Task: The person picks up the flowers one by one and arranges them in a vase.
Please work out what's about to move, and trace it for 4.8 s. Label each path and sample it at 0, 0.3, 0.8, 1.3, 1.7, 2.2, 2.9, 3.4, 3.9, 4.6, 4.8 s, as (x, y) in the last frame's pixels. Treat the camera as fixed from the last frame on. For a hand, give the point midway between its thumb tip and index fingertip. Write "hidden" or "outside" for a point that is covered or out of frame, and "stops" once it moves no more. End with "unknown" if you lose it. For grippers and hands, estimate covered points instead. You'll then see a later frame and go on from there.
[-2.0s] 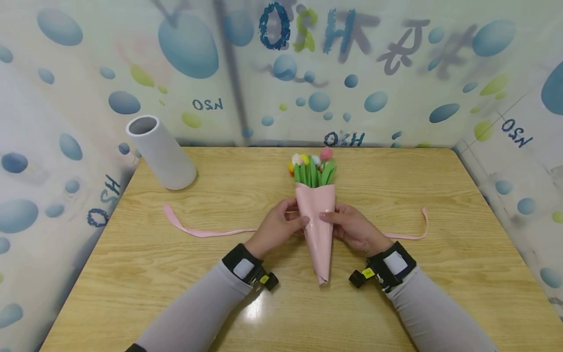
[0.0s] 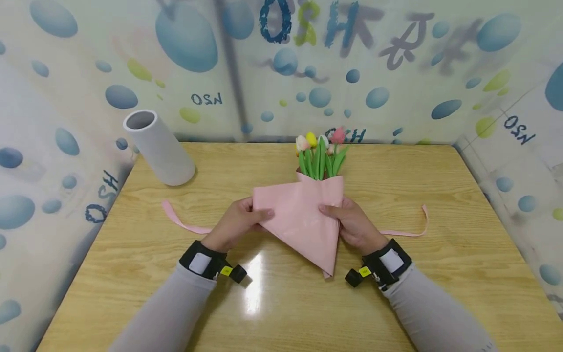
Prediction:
pink wrapping paper: (308, 219) (303, 217) (298, 211) (309, 212) (312, 218) (317, 224) (317, 226) (317, 229) (314, 229) (316, 236) (316, 240)
bunch of colorful tulips: (320, 163) (315, 167) (308, 167) (297, 170) (306, 180) stops
white tulip: (322, 161) (317, 166) (311, 167) (309, 159) (311, 185) stops
left hand: (268, 210) (267, 206) (288, 220) (318, 232) (334, 258) (339, 269) (307, 253) (295, 254) (281, 250) (265, 238) (270, 253)
right hand: (314, 198) (310, 200) (307, 195) (329, 180) (375, 159) (330, 221) (326, 239) (328, 240) (343, 225) (366, 236) (360, 244)

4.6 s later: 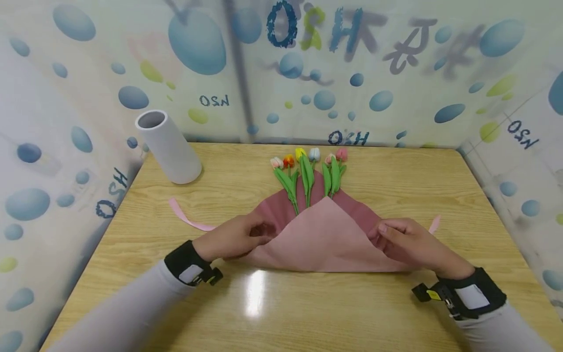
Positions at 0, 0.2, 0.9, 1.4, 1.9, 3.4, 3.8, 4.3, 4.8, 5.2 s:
pink wrapping paper: (318, 235) (318, 239) (316, 258) (326, 252) (336, 243) stops
bunch of colorful tulips: (309, 180) (309, 180) (309, 180) (311, 181) (316, 179) (316, 179) (324, 177) (330, 176) stops
white tulip: (310, 186) (310, 186) (310, 186) (312, 189) (315, 186) (316, 186) (325, 184) (334, 182) stops
left hand: (268, 236) (273, 251) (279, 256) (287, 243) (295, 233) stops
right hand: (368, 235) (362, 244) (357, 255) (364, 244) (371, 236) (320, 193) (324, 195) (331, 198) (328, 197) (336, 205)

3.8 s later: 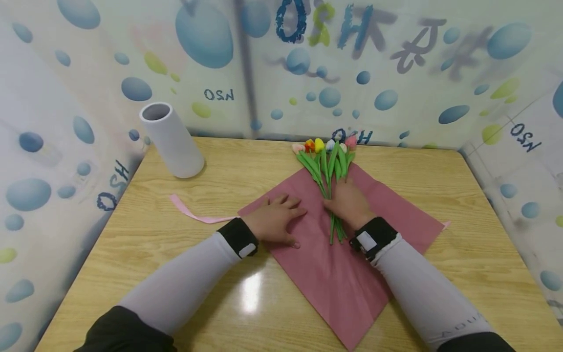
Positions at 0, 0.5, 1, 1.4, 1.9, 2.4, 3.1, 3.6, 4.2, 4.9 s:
bunch of colorful tulips: (328, 175) (334, 174) (336, 173) (336, 173) stops
white tulip: (330, 182) (339, 180) (340, 179) (341, 180) (342, 180) (342, 180) (342, 180) (342, 180) (342, 180) (347, 180)
white ceramic vase: (172, 141) (172, 141) (172, 141) (172, 141) (172, 141) (172, 141) (172, 141) (173, 139) (195, 144) (219, 157)
right hand: (327, 193) (334, 196) (332, 195) (340, 203) (346, 213) (347, 212) (347, 212) (347, 212) (346, 212) (352, 213)

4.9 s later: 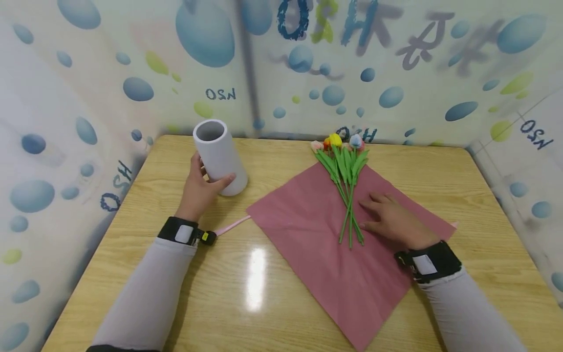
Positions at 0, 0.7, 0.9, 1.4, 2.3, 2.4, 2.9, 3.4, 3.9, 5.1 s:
pink wrapping paper: (351, 242) (366, 239) (371, 237) (380, 233) (389, 231) stops
bunch of colorful tulips: (344, 174) (356, 174) (361, 173) (367, 172) stops
white tulip: (351, 180) (365, 179) (370, 178) (376, 177) (381, 176) stops
white ceramic vase: (221, 157) (240, 171) (244, 175) (261, 185) (274, 186) (275, 187) (279, 189) stops
left hand: (215, 161) (234, 175) (238, 180) (255, 189) (267, 191) (269, 191) (273, 193) stops
right hand: (356, 213) (370, 212) (375, 211) (384, 208) (391, 205) (391, 205) (391, 204) (399, 175) (387, 169) (377, 182)

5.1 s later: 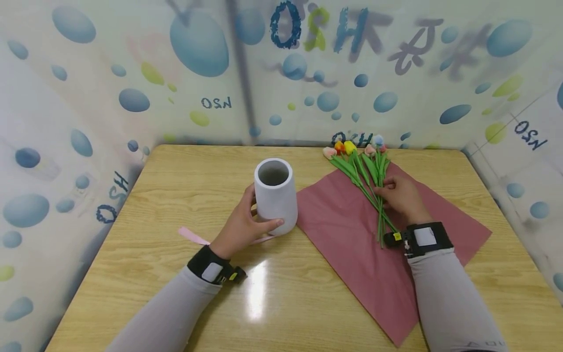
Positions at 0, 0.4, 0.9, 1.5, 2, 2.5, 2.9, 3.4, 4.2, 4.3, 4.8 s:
white tulip: (380, 181) (382, 174) (389, 159) (392, 151) (393, 142) (378, 115) (358, 105) (325, 113) (313, 112) (308, 116) (297, 125)
right hand: (374, 186) (374, 179) (380, 165) (380, 161) (378, 154) (365, 123) (339, 115) (305, 129) (292, 133) (289, 137) (279, 150)

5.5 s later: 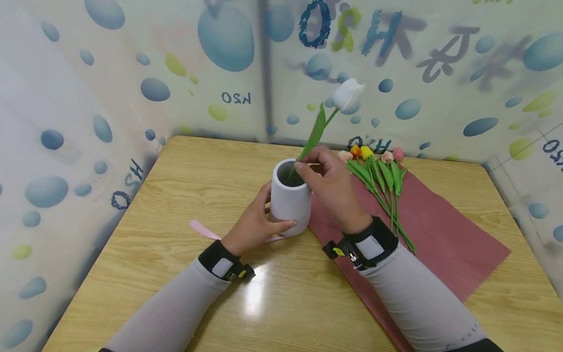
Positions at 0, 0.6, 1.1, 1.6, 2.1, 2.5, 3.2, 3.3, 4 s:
white tulip: (312, 144) (304, 151) stops
right hand: (293, 163) (292, 161) (297, 169) (340, 180) (385, 170) (390, 175) (384, 195) stops

